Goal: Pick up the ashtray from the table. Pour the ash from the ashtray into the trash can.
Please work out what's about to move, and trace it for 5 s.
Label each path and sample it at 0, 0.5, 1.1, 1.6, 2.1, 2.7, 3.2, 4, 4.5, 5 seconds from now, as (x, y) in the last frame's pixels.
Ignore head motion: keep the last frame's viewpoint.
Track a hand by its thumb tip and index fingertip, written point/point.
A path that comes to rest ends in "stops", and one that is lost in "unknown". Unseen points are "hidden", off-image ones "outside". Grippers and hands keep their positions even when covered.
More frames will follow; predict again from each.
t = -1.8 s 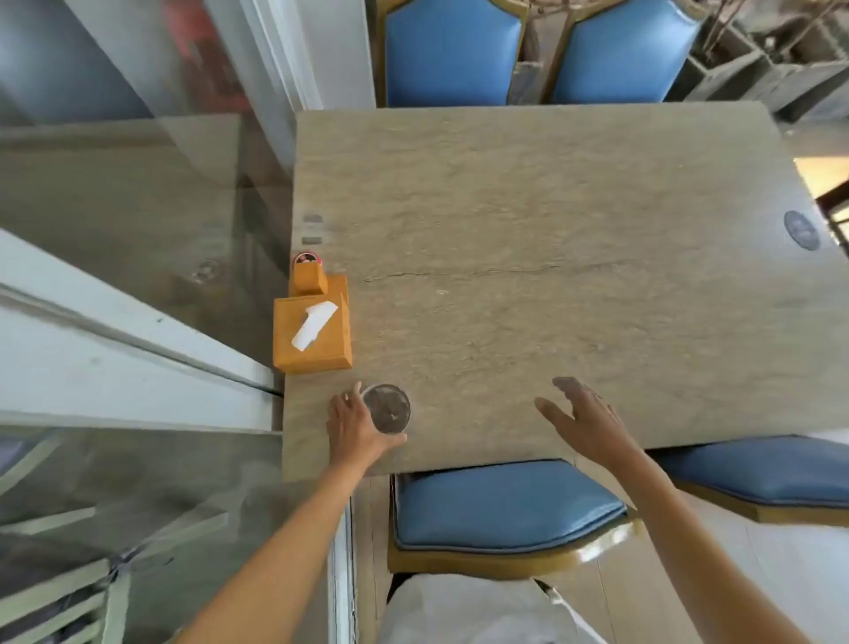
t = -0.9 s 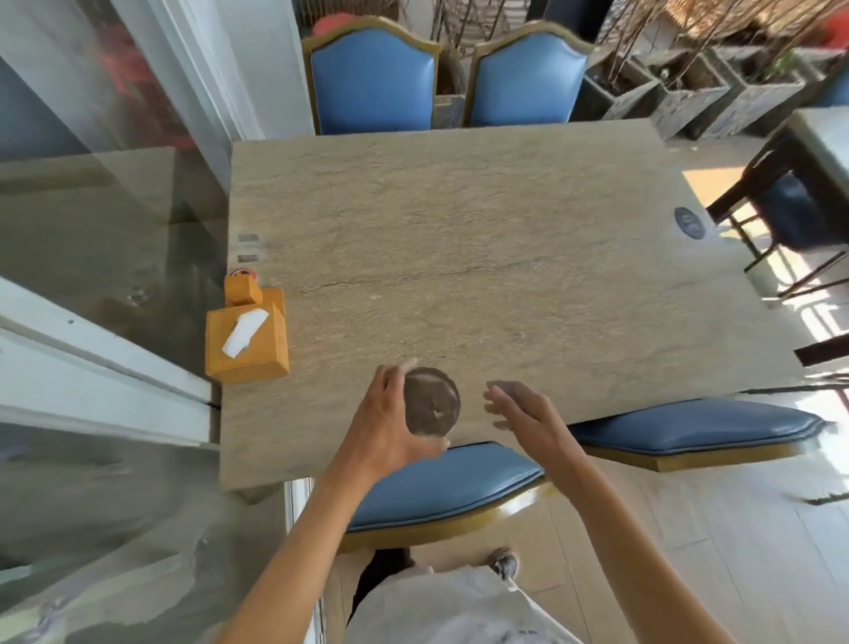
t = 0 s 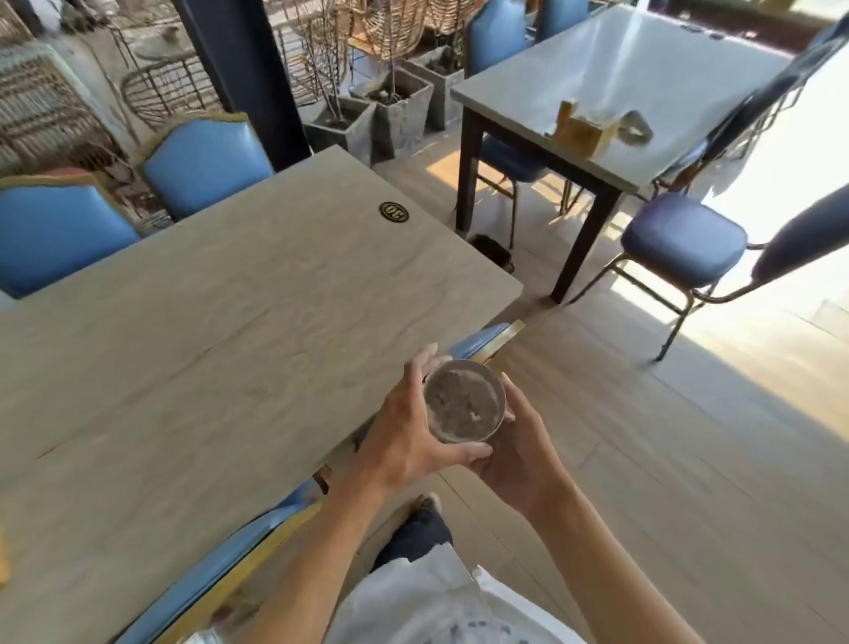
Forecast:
round metal ashtray: (464, 401) (575, 298) (633, 216) (626, 161) (553, 151) (504, 192) (488, 233) (474, 258) stops
left hand: (493, 452)/(435, 342) (569, 292)/(530, 252) (564, 235)/(548, 224) (579, 199)/(558, 198) (519, 202)/(502, 208) (485, 243)/(479, 255) (462, 270)/(456, 279) (461, 282)/(454, 287) stops
right hand: (495, 378)/(446, 393) (601, 273)/(556, 284) (650, 191)/(611, 212) (632, 137)/(602, 164) (553, 135)/(539, 153) (501, 179)/(495, 198) (484, 223)/(481, 235) (464, 252)/(470, 262) (465, 253)/(474, 261) (474, 265)/(473, 255)

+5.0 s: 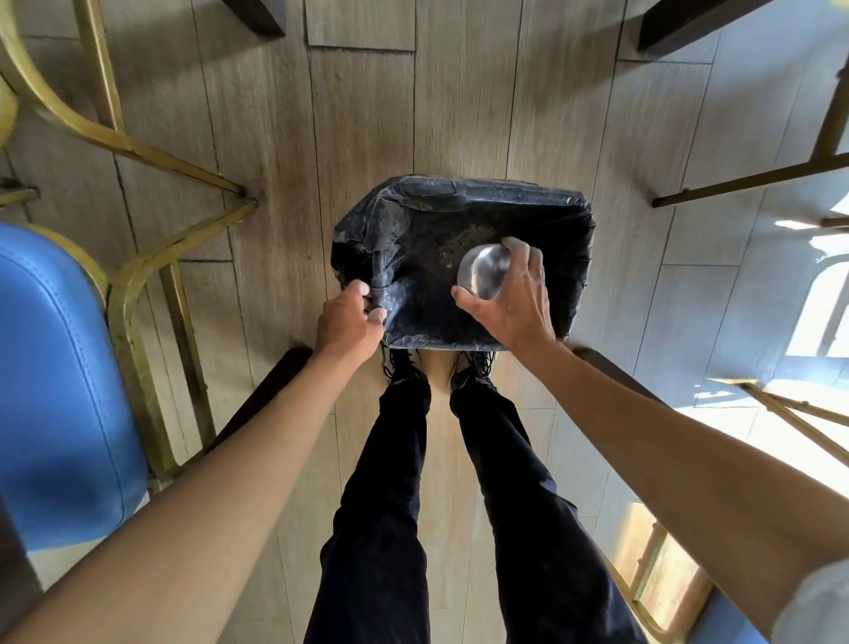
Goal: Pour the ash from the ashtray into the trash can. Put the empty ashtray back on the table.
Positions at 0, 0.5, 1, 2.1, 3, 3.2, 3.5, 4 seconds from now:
round metal ashtray: (486, 274) (491, 284) (500, 278) outside hidden hidden hidden hidden
left hand: (380, 308)/(367, 291) (380, 308)/(367, 292) (379, 309)/(365, 291) outside/(401, 560) unknown
right hand: (453, 296)/(501, 247) (457, 284)/(503, 258) (517, 248)/(491, 264) outside/(819, 572) unknown

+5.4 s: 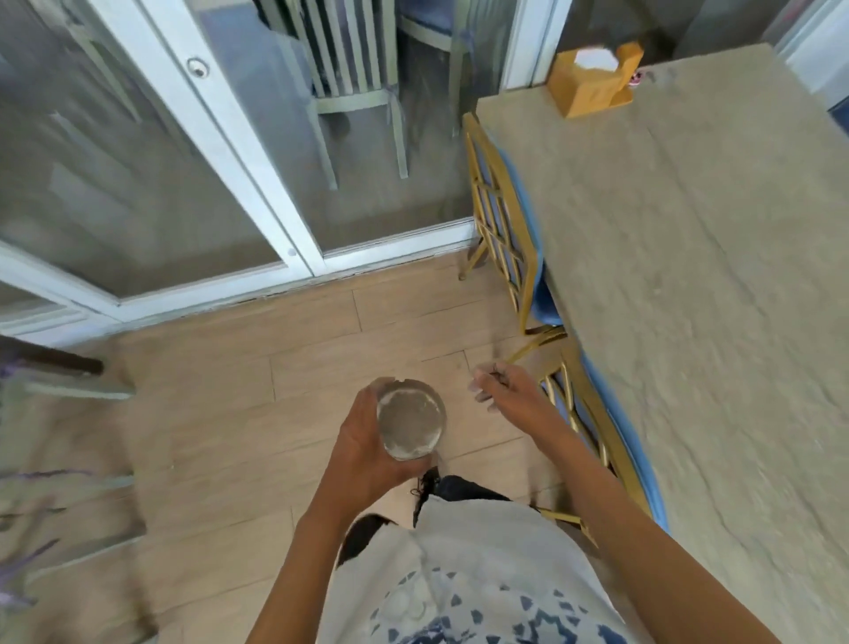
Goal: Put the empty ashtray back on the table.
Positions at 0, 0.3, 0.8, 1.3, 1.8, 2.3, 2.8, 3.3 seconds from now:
round metal ashtray: (410, 418) (407, 302) (404, 135) (485, 78) (568, 92) (626, 124) (694, 226) (740, 244)
left hand: (437, 462)/(401, 381) (427, 344)/(404, 269) (403, 171)/(418, 111) (474, 110)/(501, 56) (552, 115)/(588, 78) (611, 124)/(657, 105) (619, 185)/(652, 166) (620, 194)/(642, 179)
right hand: (479, 374)/(474, 381) (478, 288)/(473, 292) (503, 197)/(493, 184) (555, 163)/(554, 161) (598, 155)/(596, 155) (631, 143)/(614, 150) (696, 237)/(680, 242) (730, 259)/(719, 255)

